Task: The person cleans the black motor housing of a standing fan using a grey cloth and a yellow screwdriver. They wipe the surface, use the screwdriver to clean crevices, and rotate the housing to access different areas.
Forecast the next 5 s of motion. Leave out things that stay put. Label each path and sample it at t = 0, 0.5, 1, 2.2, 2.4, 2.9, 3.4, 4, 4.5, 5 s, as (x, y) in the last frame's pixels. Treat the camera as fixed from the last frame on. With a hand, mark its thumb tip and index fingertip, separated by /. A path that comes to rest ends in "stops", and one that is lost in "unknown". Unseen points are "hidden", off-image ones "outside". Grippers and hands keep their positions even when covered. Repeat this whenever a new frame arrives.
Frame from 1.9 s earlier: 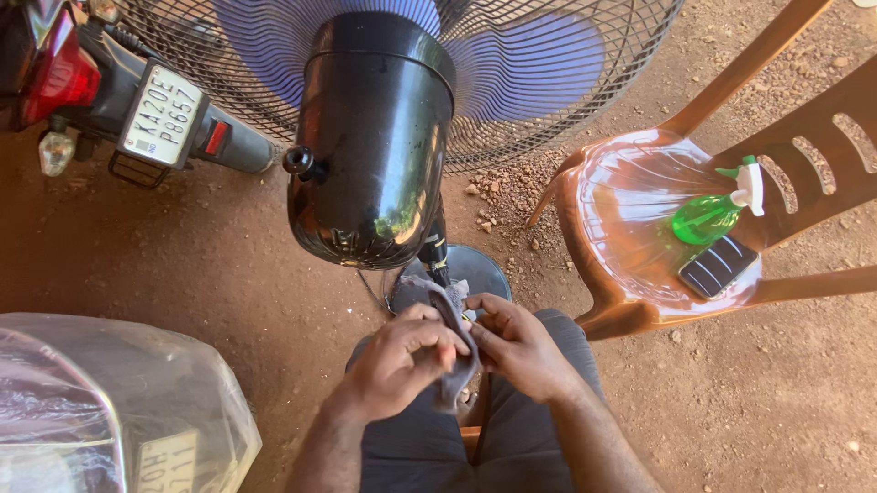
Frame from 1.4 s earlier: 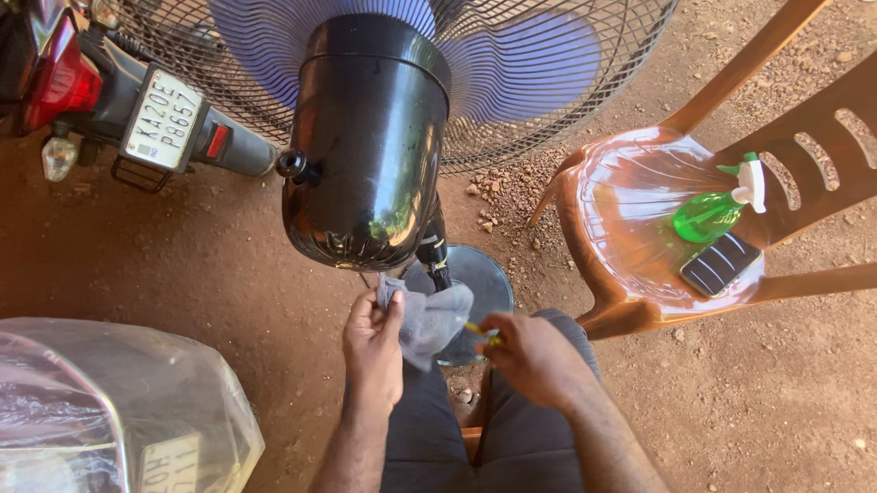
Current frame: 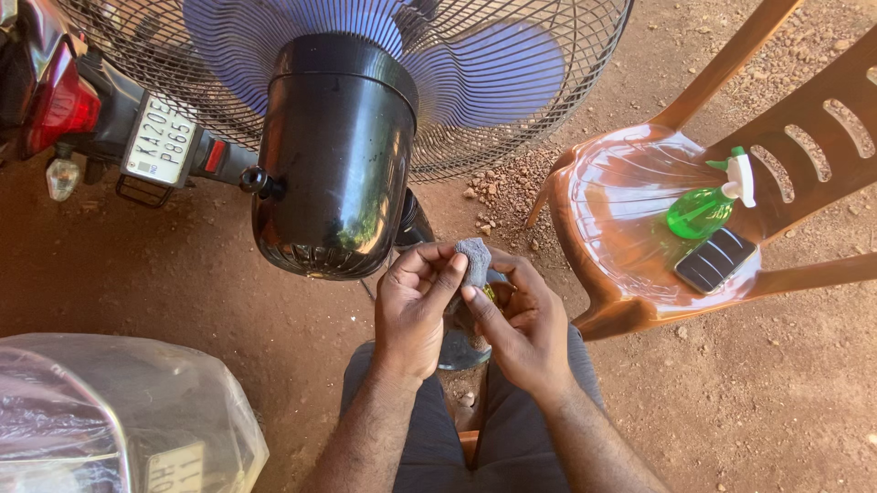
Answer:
grey cloth: (471, 263) (441, 248) (429, 255) (427, 265) (422, 262) (421, 269) (419, 254) (406, 270) (406, 275) (405, 267)
yellow screwdriver: (488, 292) (461, 251) hidden (464, 269) (454, 267) (460, 268) hidden hidden hidden hidden
left hand: (457, 262)/(462, 254) (389, 245)/(379, 226) (384, 233)/(384, 219) (401, 245)/(402, 237) (387, 235)/(397, 226) (404, 247)/(404, 230) (406, 251)/(404, 229) (384, 237)/(400, 231) (393, 239)/(406, 232) (388, 230)/(402, 224)
right hand: (472, 294)/(478, 256) (447, 248)/(455, 223) (442, 233)/(440, 224) (456, 231)/(446, 231) (450, 237)/(439, 233) (454, 241)/(451, 234) (434, 247)/(432, 233) (425, 259)/(417, 254) (420, 263)/(414, 255) (418, 257)/(411, 249)

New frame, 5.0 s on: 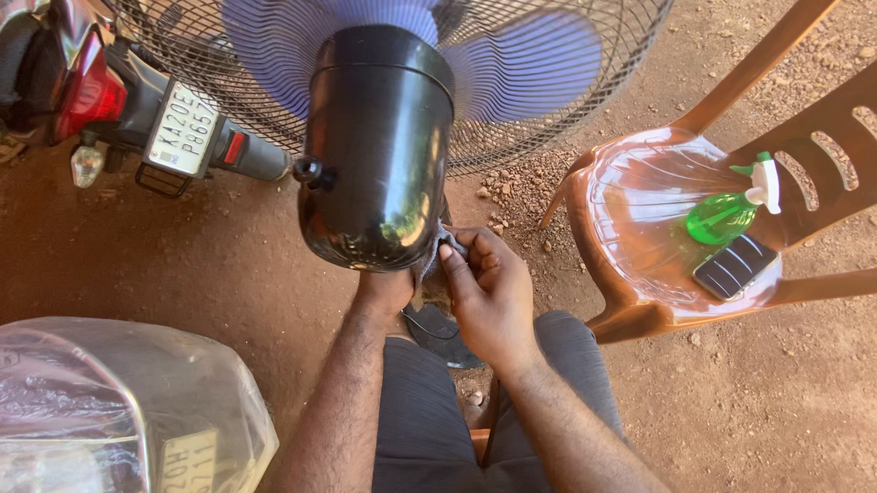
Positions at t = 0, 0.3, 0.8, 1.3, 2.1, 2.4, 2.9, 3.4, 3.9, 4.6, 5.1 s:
grey cloth: (433, 263) (432, 270) (471, 283) (447, 253) (429, 258) (447, 277) (440, 252) (444, 261) (448, 255) (443, 259) (439, 266)
left hand: (412, 225)/(425, 221) (414, 232)/(426, 228) (432, 237)/(434, 222) (413, 227)/(429, 226) (425, 231)/(426, 219) (419, 235)/(427, 226) (422, 229)/(428, 214) (421, 233)/(430, 220) (418, 232)/(426, 218) (417, 235)/(424, 216) (427, 239)/(431, 224)
right hand: (447, 254)/(440, 245) (444, 249)/(438, 246) (481, 261)/(475, 260) (465, 244)/(458, 247) (440, 246)/(432, 241) (463, 259)/(453, 257) (454, 250)/(448, 244) (460, 241)/(454, 239) (467, 238)/(460, 241) (464, 239)/(455, 240) (458, 248)/(449, 250)

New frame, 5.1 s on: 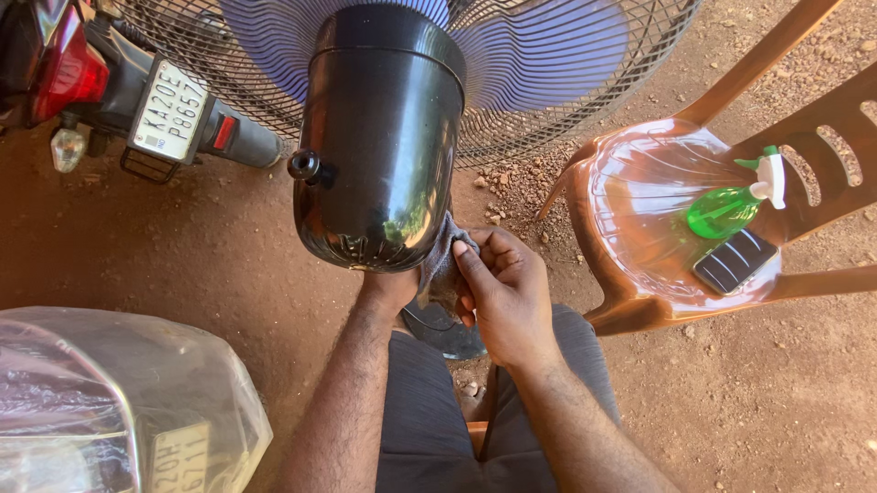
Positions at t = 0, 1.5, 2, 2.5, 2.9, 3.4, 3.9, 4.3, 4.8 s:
left hand: (425, 233)/(429, 218) (411, 223)/(416, 213) (412, 219)/(420, 212) (394, 213)/(428, 219) (416, 227)/(427, 225) (250, 207)/(256, 150) (469, 179)/(376, 20) (462, 182)/(394, 36) (460, 179)/(390, 29)
right hand: (460, 246)/(450, 247) (447, 256)/(439, 241) (443, 258)/(438, 250) (440, 259)/(434, 259) (469, 262)/(462, 257) (463, 254)/(457, 243) (462, 256)/(460, 240) (466, 251)/(460, 236) (452, 248)/(446, 236)

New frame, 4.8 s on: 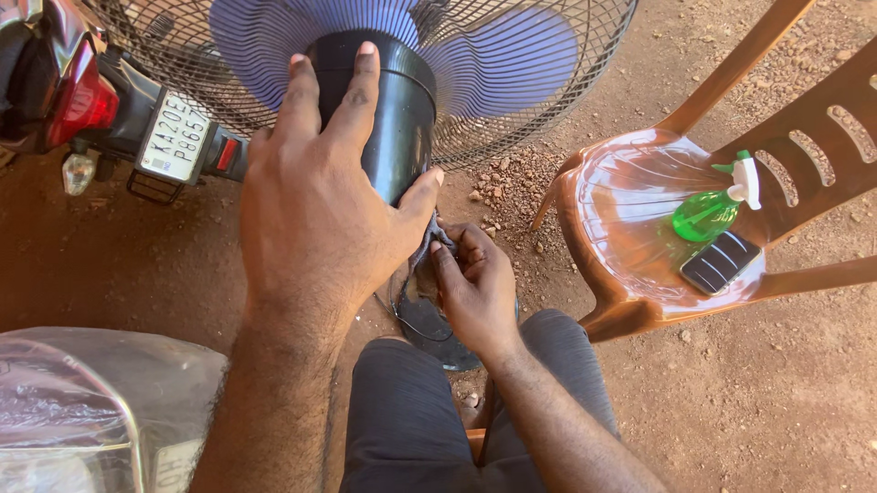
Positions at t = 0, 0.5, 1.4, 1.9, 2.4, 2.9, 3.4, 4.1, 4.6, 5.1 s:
grey cloth: (429, 253) (430, 280) (420, 268) (446, 214) (460, 238) (454, 224) (457, 240) (431, 240) (429, 255) (427, 255)
left hand: (434, 179)/(365, 48) (427, 179)/(359, 49) (426, 186)/(363, 55) (423, 186)/(360, 54) (422, 191)/(358, 61) (421, 191)/(357, 61) (425, 191)/(360, 64) (430, 188)/(362, 57) (425, 188)/(358, 62) (423, 190)/(355, 65)
right hand: (435, 246)/(430, 236) (433, 254)/(426, 255) (432, 275)/(430, 258) (463, 225)/(447, 197) (472, 212)/(441, 184) (463, 207)/(442, 182) (472, 240)/(461, 210) (442, 246)/(443, 207) (443, 267)/(436, 229) (438, 279)/(423, 237)

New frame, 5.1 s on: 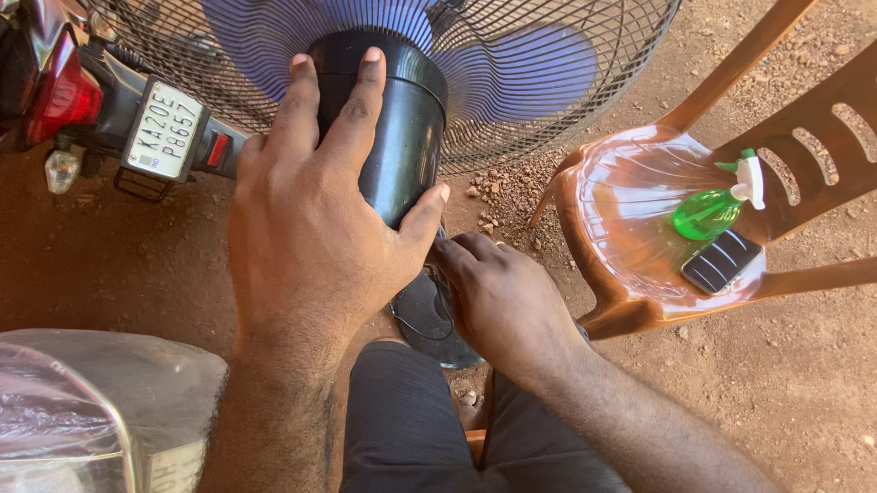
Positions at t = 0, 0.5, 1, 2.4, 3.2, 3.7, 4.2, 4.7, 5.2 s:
grey cloth: (438, 260) (443, 233) (437, 235) (430, 193) (434, 181) (466, 212) (441, 240) (439, 222) (437, 209)
yellow screwdriver: hidden hidden hidden hidden hidden hidden (483, 239) (472, 258) (474, 227)
black standing fan with blue blades: (366, 151) (371, 148) (373, 146) (393, 141) (392, 144) (386, 147) (393, 146) stops
left hand: (438, 195)/(368, 61) (440, 195)/(376, 55) (438, 200)/(381, 53) (432, 192)/(389, 50) (437, 198)/(389, 53) (434, 203)/(383, 56) (439, 199)/(391, 57) (428, 199)/(381, 55) (421, 196)/(381, 60)
right hand: (449, 285)/(434, 241) (460, 228)/(450, 197) (446, 261)/(440, 213) (457, 220)/(439, 191) (445, 206)/(441, 185) (461, 268)/(443, 224) (465, 239)/(459, 211) (451, 248)/(455, 223) (453, 220)/(451, 196)

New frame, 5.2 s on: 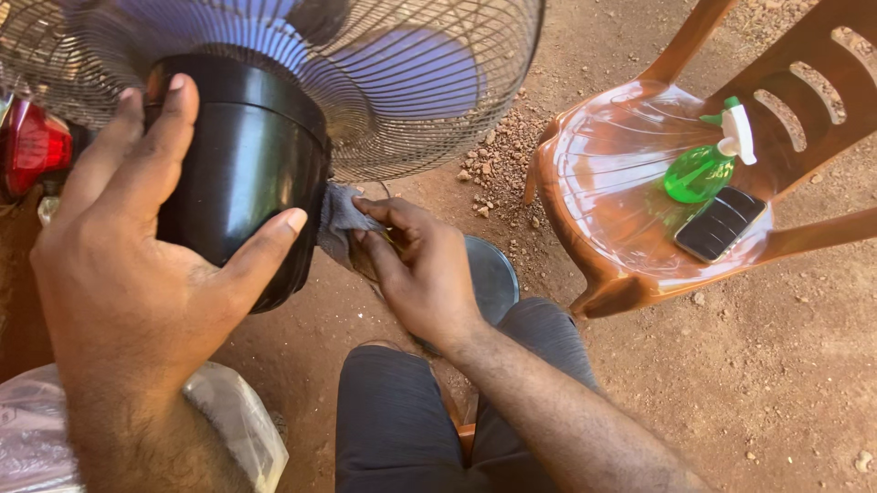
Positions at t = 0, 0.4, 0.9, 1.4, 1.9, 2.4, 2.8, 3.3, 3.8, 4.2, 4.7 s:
grey cloth: (343, 225) (341, 218) (343, 220) (356, 218) (332, 213) (346, 195) (343, 173) (340, 175) (362, 228) (347, 181) (386, 242)
yellow screwdriver: (388, 237) hidden hidden hidden hidden hidden hidden hidden hidden hidden (414, 216)
left hand: (291, 222)/(178, 90) (290, 223)/(181, 94) (288, 216)/(171, 81) (291, 221)/(176, 83) (284, 222)/(166, 92) (295, 221)/(170, 82) (295, 224)/(171, 82) (294, 218)/(175, 71) (291, 224)/(173, 79) (295, 220)/(171, 76) (300, 225)/(179, 91)
right hand: (361, 233)/(359, 208) (365, 229)/(351, 193) (362, 221)/(348, 195) (366, 184)/(354, 173) (356, 236)/(335, 209) (363, 207)/(351, 178) (370, 187)/(351, 166) (360, 213)/(360, 183) (365, 210)/(355, 182) (364, 203)/(356, 172) (392, 219)/(376, 193)

